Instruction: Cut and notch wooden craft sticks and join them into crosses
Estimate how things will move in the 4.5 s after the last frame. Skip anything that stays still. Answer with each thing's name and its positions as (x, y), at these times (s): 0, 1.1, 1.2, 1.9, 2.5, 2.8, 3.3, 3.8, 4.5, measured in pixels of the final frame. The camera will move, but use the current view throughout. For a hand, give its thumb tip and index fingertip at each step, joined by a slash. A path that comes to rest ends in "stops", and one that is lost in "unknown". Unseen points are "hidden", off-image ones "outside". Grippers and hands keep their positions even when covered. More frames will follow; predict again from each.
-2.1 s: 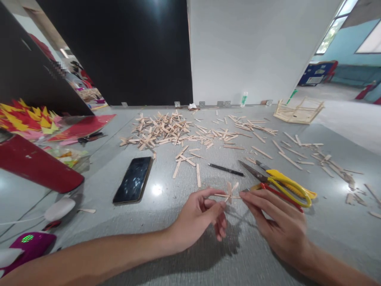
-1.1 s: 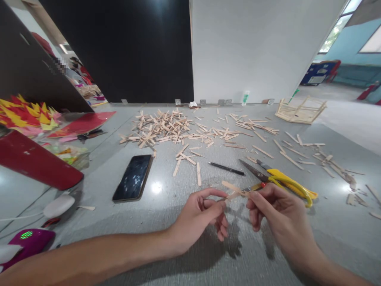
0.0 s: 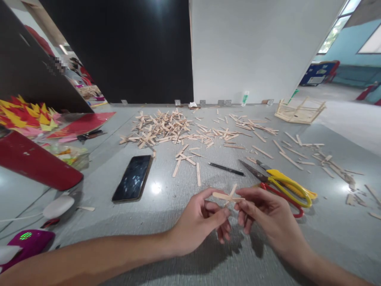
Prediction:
wooden craft stick cross: (230, 197) (229, 203) (229, 203) (230, 205) (228, 206) (228, 206) (229, 208) (226, 209) (229, 205)
left hand: (236, 208)/(231, 203) (236, 211)/(229, 202) (236, 212)/(229, 202) (238, 216)/(235, 210) (237, 210)/(237, 213) (238, 212)/(241, 214) (239, 218)/(236, 212) (241, 222)/(234, 219) (240, 221)/(238, 215)
right hand: (237, 201)/(234, 196) (242, 209)/(240, 204) (241, 208)/(239, 202) (229, 215)/(231, 211) (229, 208)/(231, 211) (230, 208)/(231, 211) (232, 211)/(231, 211) (228, 203)/(230, 215) (229, 202)/(232, 209)

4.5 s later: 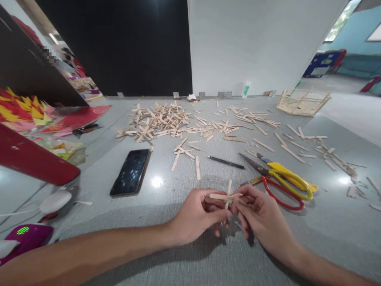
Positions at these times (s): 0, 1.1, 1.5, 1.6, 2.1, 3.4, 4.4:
left hand: (241, 215)/(238, 208) (239, 219)/(235, 205) (241, 219)/(235, 210) (241, 219)/(235, 209) (237, 219)/(234, 207) (236, 206)/(239, 206) (236, 212)/(235, 210)
right hand: (229, 196)/(232, 203) (226, 198)/(233, 208) (225, 201)/(232, 212) (225, 202)/(232, 211) (226, 200)/(231, 208) (226, 196)/(231, 206) (225, 201)/(234, 209)

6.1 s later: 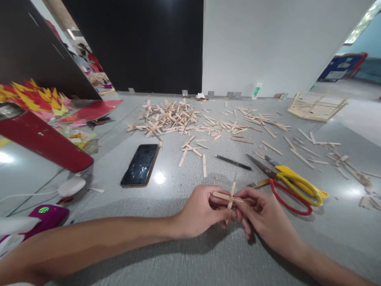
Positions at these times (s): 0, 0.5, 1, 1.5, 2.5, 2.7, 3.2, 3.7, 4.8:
wooden craft stick cross: (231, 199) (232, 200) (233, 199) (231, 197) (232, 191) (233, 194) (232, 197) (232, 198) (229, 189)
left hand: (245, 217)/(237, 210) (243, 207)/(239, 214) (240, 198)/(243, 203) (238, 193)/(237, 196) (242, 205)/(233, 189) (244, 209)/(235, 192) (241, 208)/(235, 193) (240, 209)/(236, 196) (229, 198)/(232, 179)
right hand: (231, 199)/(234, 208) (230, 199)/(236, 207) (232, 198)/(238, 201) (237, 195)/(236, 201) (247, 204)/(239, 188) (245, 200)/(238, 193) (242, 198)/(236, 198) (239, 198)/(234, 203) (244, 194)/(239, 194)

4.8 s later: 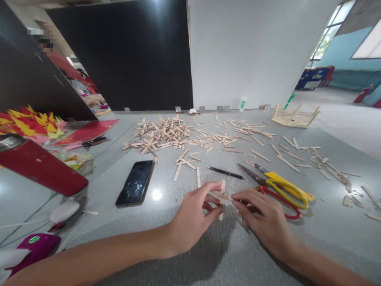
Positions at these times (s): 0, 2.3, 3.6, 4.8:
wooden craft stick cross: (223, 199) (222, 199) (228, 184) (228, 184)
black smartphone: (135, 183) (128, 169) (118, 175) (118, 175)
left hand: (222, 208)/(224, 188) (135, 165)/(115, 156) (216, 134)/(214, 121) (227, 134)/(235, 129)
right hand: (235, 202)/(231, 203) (233, 201)/(229, 205) (270, 149)/(240, 126) (174, 225)/(146, 180)

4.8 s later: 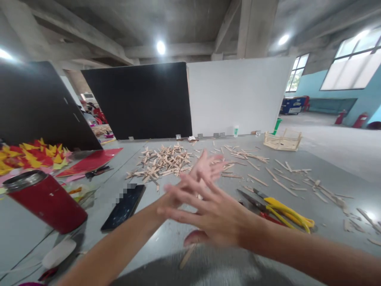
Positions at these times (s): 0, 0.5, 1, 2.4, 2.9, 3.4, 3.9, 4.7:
wooden craft stick cross: (228, 212) (228, 212) (228, 212) (228, 212) (228, 212) (228, 212) (222, 202) (228, 181)
wooden craft stick: (188, 254) (188, 254) (188, 254) hidden (196, 239) stops
wooden craft stick: hidden hidden hidden (230, 268) (221, 262) (203, 248) stops
red-handled scissors: (263, 210) (263, 210) (263, 210) (263, 210) (264, 212) (258, 186) stops
yellow-handled snips: (283, 211) (283, 211) (283, 211) (283, 211) (278, 207) (281, 193) (245, 194) (245, 194)
yellow utility knife: hidden hidden hidden (247, 224) (245, 216) stops
left hand: (222, 163)/(229, 158) (222, 201)/(229, 182) (177, 164)/(176, 156) (209, 271)/(220, 259) (208, 274)/(211, 259) (207, 280)/(210, 258) (205, 277)/(208, 259) (200, 273)/(203, 255)
right hand: (179, 257)/(156, 211) (219, 174)/(190, 161) (233, 213)/(219, 185) (257, 221)/(258, 227) (282, 223)/(276, 215) (252, 192)/(253, 200) (220, 192)/(224, 198) (226, 199)/(221, 199)

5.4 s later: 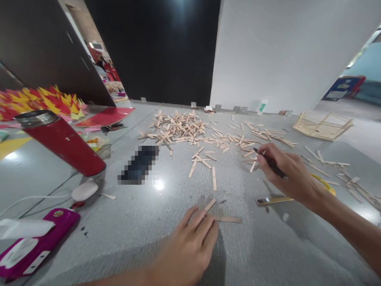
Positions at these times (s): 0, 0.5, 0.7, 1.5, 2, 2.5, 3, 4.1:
wooden craft stick: (207, 208) (208, 207) (207, 207) (204, 200) (201, 201) stops
wooden craft stick: (226, 219) (226, 219) (226, 219) (226, 217) (226, 217) (227, 217) (225, 217) (219, 207)
black pen: (271, 163) (273, 178) (258, 212) (250, 223) (249, 222) (250, 222) (279, 199) (262, 192)
left hand: (213, 238)/(217, 227) (193, 221)/(204, 214) (188, 219)/(200, 214) (208, 224)/(215, 216) (187, 204)/(191, 209) (197, 208)/(204, 205) (214, 243)/(221, 232) (216, 239)/(221, 233)
right hand: (258, 158)/(255, 154) (251, 174)/(250, 180) (240, 208)/(251, 220) (250, 218)/(242, 228) (249, 216)/(244, 232) (241, 215)/(243, 229) (238, 198)/(247, 210) (227, 190)/(242, 208)

